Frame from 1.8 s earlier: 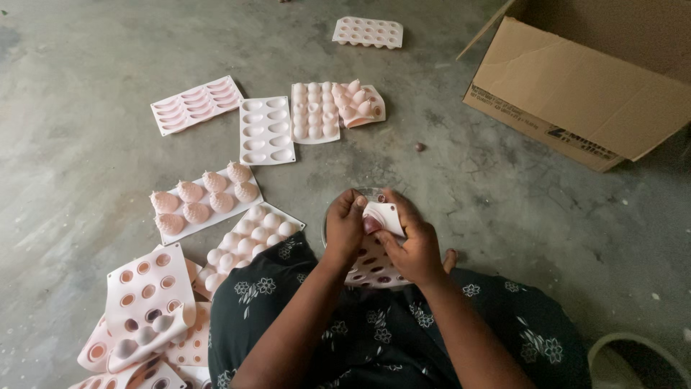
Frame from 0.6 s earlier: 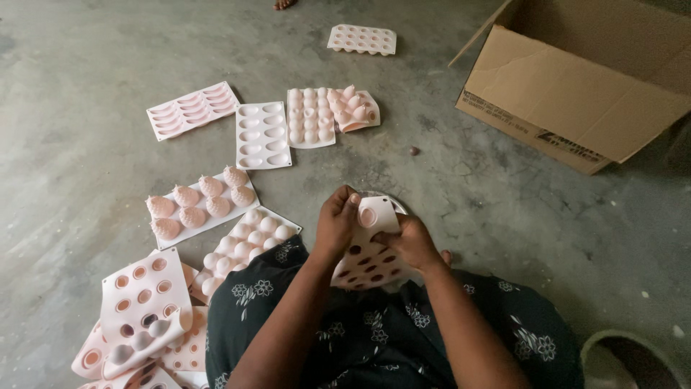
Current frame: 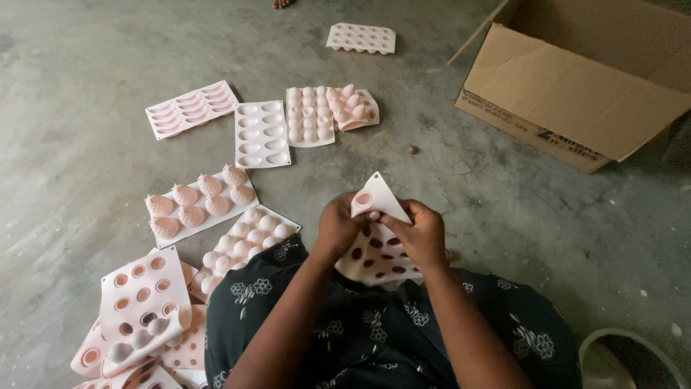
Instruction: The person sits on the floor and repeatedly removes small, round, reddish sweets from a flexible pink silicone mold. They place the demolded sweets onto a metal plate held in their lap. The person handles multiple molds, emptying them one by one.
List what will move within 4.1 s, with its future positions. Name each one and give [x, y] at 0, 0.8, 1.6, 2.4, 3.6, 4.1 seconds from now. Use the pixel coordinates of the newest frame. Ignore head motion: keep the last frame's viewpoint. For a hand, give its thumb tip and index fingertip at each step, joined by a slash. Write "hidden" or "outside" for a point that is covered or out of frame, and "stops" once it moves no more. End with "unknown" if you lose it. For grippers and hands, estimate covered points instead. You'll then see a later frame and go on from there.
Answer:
pink silicone mold with round cavities: [377, 236] [375, 241] [369, 251] [341, 229] [380, 236] [377, 231]
left hand: [378, 214]/[373, 204] [367, 215]/[373, 210] [370, 224]/[380, 217] [352, 219]/[354, 205] [375, 213]/[373, 201] [372, 218]/[374, 206]
right hand: [382, 216]/[388, 211] [381, 236]/[381, 221] [391, 233]/[372, 206] [414, 209]/[411, 202] [386, 235]/[387, 229] [384, 239]/[383, 225]

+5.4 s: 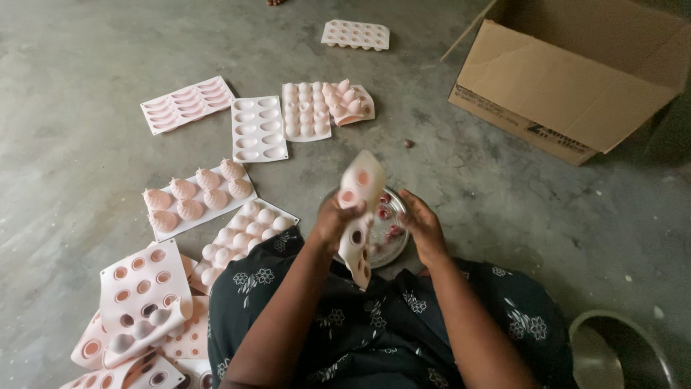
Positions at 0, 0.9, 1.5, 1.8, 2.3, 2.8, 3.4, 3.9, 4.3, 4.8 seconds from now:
pink silicone mold with round cavities: [360, 216] [389, 222] [383, 223] [392, 218] [371, 218] [334, 196] [360, 223] [368, 246] [389, 235] [371, 218]
round reddish sweet: hidden [382, 221] [375, 232] [377, 222] [381, 310] hidden hidden hidden hidden hidden
left hand: [365, 203]/[366, 194] [379, 208]/[380, 207] [376, 205]/[383, 205] [369, 203]/[377, 207] [358, 201]/[361, 197] [322, 184]/[327, 179] [349, 193]/[363, 192] [348, 192]/[356, 194] [373, 220]/[377, 214] [353, 202]/[357, 206]
right hand: [401, 214]/[404, 194] [385, 226]/[392, 213] [377, 234]/[382, 217] [380, 221]/[437, 189] [377, 219]/[393, 203] [373, 322]/[375, 309] [385, 233]/[384, 198] [379, 252]/[371, 224] [403, 228]/[403, 206] [381, 221]/[402, 204]

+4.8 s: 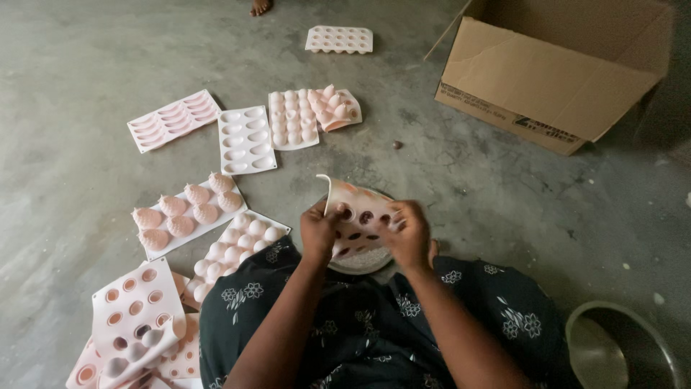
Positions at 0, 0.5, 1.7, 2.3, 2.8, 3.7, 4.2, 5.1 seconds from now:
pink silicone mold with round cavities: [361, 220] [364, 225] [366, 231] [363, 249] [359, 230] [377, 231] [369, 226] [365, 230]
left hand: [342, 205]/[346, 209] [361, 218]/[358, 223] [364, 221]/[356, 227] [361, 220]/[359, 223] [345, 207]/[339, 216] [367, 226]/[366, 214] [362, 216]/[359, 207] [355, 213]/[352, 201]
right hand: [372, 223]/[391, 204] [359, 235]/[378, 221] [357, 237]/[378, 235] [382, 234]/[376, 230] [400, 217]/[391, 226] [389, 227]/[389, 214] [373, 227]/[376, 218] [375, 223]/[418, 191]

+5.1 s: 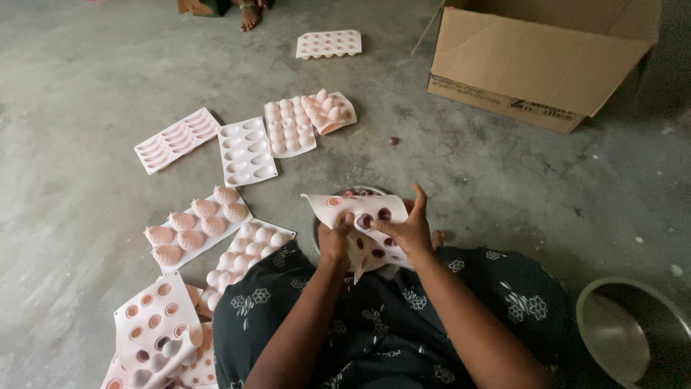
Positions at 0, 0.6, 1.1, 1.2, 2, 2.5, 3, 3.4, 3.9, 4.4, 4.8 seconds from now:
round reddish sweet: hidden hidden hidden hidden hidden hidden hidden [361, 233] [365, 233] [391, 218] hidden
left hand: [351, 214]/[349, 202] [354, 222]/[353, 209] [359, 223]/[357, 209] [360, 224]/[357, 208] [346, 219]/[345, 206] [369, 227]/[368, 218] [357, 222]/[348, 207] [356, 221]/[353, 206] [357, 230]/[352, 215] [353, 218]/[345, 210] [337, 215]/[333, 204]
right hand: [373, 221]/[412, 186] [365, 236]/[367, 212] [371, 233]/[368, 221] [371, 232]/[367, 220] [391, 213]/[380, 217] [376, 224]/[375, 217] [367, 233]/[370, 231] [367, 236]/[378, 213] [368, 233]/[396, 197] [394, 219]/[392, 214] [389, 216]/[394, 208]

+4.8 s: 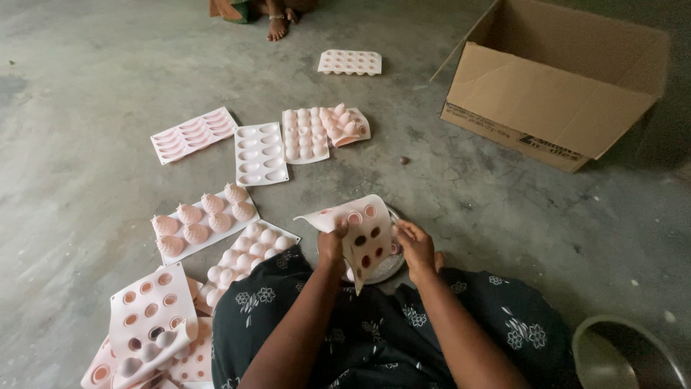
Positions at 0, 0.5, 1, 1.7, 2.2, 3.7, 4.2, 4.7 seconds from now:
pink silicone mold with round cavities: [360, 234] [368, 245] [382, 239] [386, 228] [387, 228] [367, 237] [338, 233] [341, 236]
round reddish sweet: hidden hidden hidden hidden [370, 240] [371, 348] hidden hidden
left hand: [345, 222]/[341, 211] [353, 222]/[362, 215] [370, 230]/[373, 228] [374, 234]/[374, 230] [368, 227]/[370, 235] [348, 225]/[350, 225] [323, 218]/[323, 218] [325, 217]/[326, 219]
right hand: [394, 228]/[399, 221] [374, 261]/[371, 243] [388, 240]/[392, 232] [375, 238]/[393, 226] [379, 241]/[398, 221] [369, 254]/[361, 236] [362, 321]/[363, 307] [388, 289]/[391, 282]

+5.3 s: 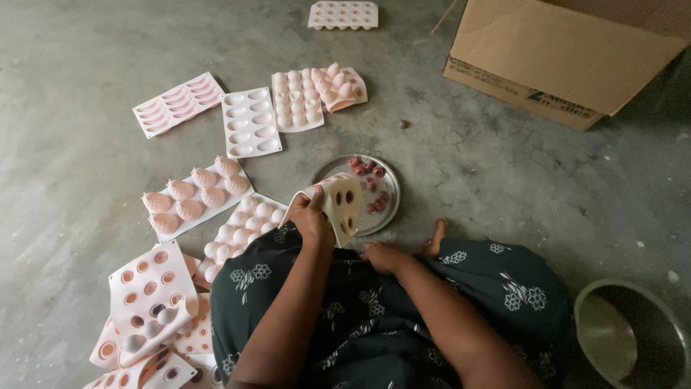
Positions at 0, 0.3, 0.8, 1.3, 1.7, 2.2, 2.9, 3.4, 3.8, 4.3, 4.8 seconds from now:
pink silicone mold with round cavities: [335, 205] [336, 203] [365, 213] [385, 209] [369, 208] [371, 210] [367, 212] [367, 219] [370, 231] [369, 223] [363, 223]
left hand: [317, 187]/[319, 192] [317, 185]/[318, 191] [332, 188]/[342, 185] [377, 222]/[379, 207] [359, 206]/[358, 200] [358, 217]/[360, 205] [351, 206]/[351, 197] [369, 215]/[370, 211] [373, 221]/[374, 218] [373, 220]/[375, 212] [369, 213]/[367, 209]
right hand: [366, 259]/[363, 254] [389, 258]/[390, 257] [408, 194]/[389, 194] [389, 207]/[393, 195] [371, 213]/[380, 201] [372, 227]/[372, 203] [389, 207]/[408, 188] [378, 226]/[378, 213] [383, 230]/[381, 222] [384, 226]/[379, 215] [378, 228]/[378, 210]

